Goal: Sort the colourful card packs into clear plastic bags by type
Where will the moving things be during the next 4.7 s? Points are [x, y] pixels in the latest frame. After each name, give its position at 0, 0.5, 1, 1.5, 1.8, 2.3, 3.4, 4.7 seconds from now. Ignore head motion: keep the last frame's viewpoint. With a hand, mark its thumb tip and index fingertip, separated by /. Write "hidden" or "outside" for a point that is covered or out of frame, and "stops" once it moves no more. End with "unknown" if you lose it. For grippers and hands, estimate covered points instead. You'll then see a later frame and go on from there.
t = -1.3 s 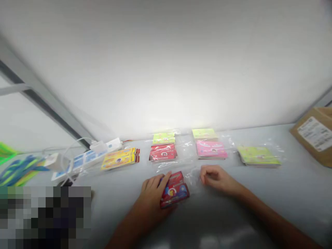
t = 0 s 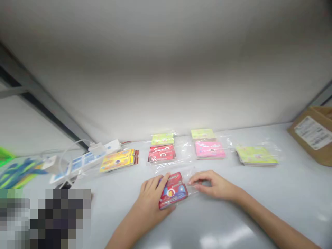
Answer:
left hand: [170, 206]/[171, 175] [170, 205]/[171, 175] [170, 206]/[171, 175] [170, 208]/[170, 176] [170, 208]/[170, 177] [170, 207]/[170, 176] [168, 208]/[165, 170] [171, 206]/[167, 171]
right hand: [195, 187]/[189, 187] [197, 184]/[189, 184] [202, 163]/[196, 159] [196, 172]/[188, 163] [195, 175]/[186, 164] [197, 170]/[189, 164] [206, 159]/[202, 162] [195, 177]/[190, 171]

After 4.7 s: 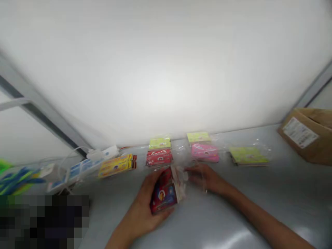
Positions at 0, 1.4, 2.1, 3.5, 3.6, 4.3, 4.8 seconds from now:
bag of red and blue card packs: [165, 191] [172, 194] [172, 195] [184, 197] [186, 196] stops
left hand: [168, 207]/[163, 172] [169, 210]/[172, 178] [169, 210]/[172, 178] [184, 215]/[182, 181] [183, 215]/[183, 181] [185, 216]/[193, 189] [189, 216]/[195, 194]
right hand: [191, 179]/[186, 173] [203, 160]/[201, 160] [195, 177]/[191, 178] unknown

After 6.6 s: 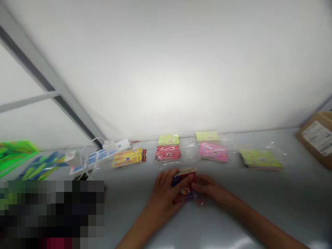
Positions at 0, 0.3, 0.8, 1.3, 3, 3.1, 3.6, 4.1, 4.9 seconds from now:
bag of red and blue card packs: [186, 187] [186, 187] [187, 188] [185, 188] hidden [140, 140] [134, 140] stops
right hand: [190, 185]/[184, 184] [191, 186]/[185, 184] [192, 188]/[186, 186] [197, 185]/[188, 191] [191, 183]/[185, 185] [191, 183]/[185, 185] [191, 184]/[185, 185] [191, 184]/[185, 186] [250, 141]/[251, 139]

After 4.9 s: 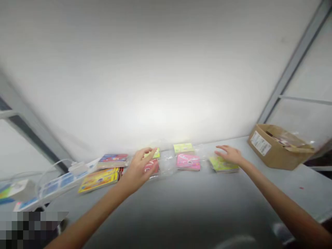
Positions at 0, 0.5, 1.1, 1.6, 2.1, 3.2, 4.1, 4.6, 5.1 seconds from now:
clear plastic bag: [225, 163] [225, 173] [212, 199] [171, 210] [176, 211] [175, 207] [181, 208] [181, 209] [181, 206]
green card pack: [223, 164] [223, 174] [212, 200] [171, 210] [173, 212] [173, 208] [181, 211] [183, 213] [185, 210]
stack of mixed card packs: hidden hidden hidden hidden hidden [174, 220] [178, 224] [176, 227] [167, 198]
left hand: [156, 164]/[159, 150] [174, 227]/[186, 223] [184, 227]/[180, 193] [169, 215]/[171, 198] [168, 240]/[168, 209] [166, 229]/[168, 201] [172, 237]/[175, 204] outside/[173, 200] [171, 233]/[175, 199]
right hand: [216, 151]/[217, 149] [218, 164]/[218, 166] [210, 187]/[207, 182] [170, 196]/[169, 190] [229, 153]/[229, 148] [200, 193]/[195, 181] [192, 188]/[189, 175] [213, 197]/[216, 183] [193, 206]/[191, 193]

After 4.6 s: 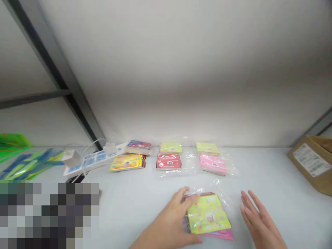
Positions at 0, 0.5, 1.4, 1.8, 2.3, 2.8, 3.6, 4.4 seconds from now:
clear plastic bag: [206, 209] [205, 206] [184, 182] [153, 213] [158, 208] [174, 188] [174, 198] [180, 195]
green card pack: [208, 214] [208, 210] [210, 207] [217, 210] [222, 195] [215, 177] [200, 186] [178, 195]
stack of mixed card packs: [217, 232] [200, 196] [198, 204] [193, 203] stops
left hand: outside/[200, 198] [196, 230]/[201, 197] [177, 198]/[173, 168] [133, 237]/[138, 194] [144, 226]/[152, 186] [167, 207]/[169, 171] [171, 215]/[175, 179] [171, 213]/[176, 178]
right hand: [246, 207]/[247, 192] [220, 210]/[217, 195] [226, 205]/[221, 194] [234, 204]/[230, 196] [237, 202]/[234, 197] [227, 165]/[220, 164] [213, 180]/[206, 173] [215, 191]/[214, 186]

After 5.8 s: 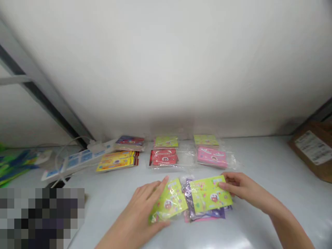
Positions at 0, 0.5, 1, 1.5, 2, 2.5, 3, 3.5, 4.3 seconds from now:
clear plastic bag: [173, 200] [173, 202] [176, 208] [178, 208] [181, 209] [177, 198] [175, 202] [175, 202] [177, 207]
green card pack: [170, 201] [170, 203] [175, 209] [168, 215] hidden hidden hidden hidden hidden
green card pack: [211, 194] [228, 192] [210, 196] [195, 200] [180, 209] [176, 198] [173, 202] [173, 204] [175, 209]
purple card pack: [207, 213] [207, 213] [207, 213] [207, 213] [207, 213] [206, 194] [206, 193] [207, 190] [223, 196]
left hand: [162, 219]/[168, 179] [162, 221]/[169, 182] [164, 224]/[177, 186] [171, 228]/[177, 185] [170, 228]/[178, 186] [166, 217]/[162, 178] [167, 221]/[166, 178] [162, 221]/[168, 178] [168, 226]/[174, 184]
right hand: [219, 184]/[224, 191] [228, 171]/[226, 180] [213, 175]/[214, 185] [210, 176]/[204, 172] [203, 196]/[193, 193] [212, 190]/[209, 180] [213, 188]/[213, 181] [218, 176]/[223, 181] [224, 169]/[226, 174]

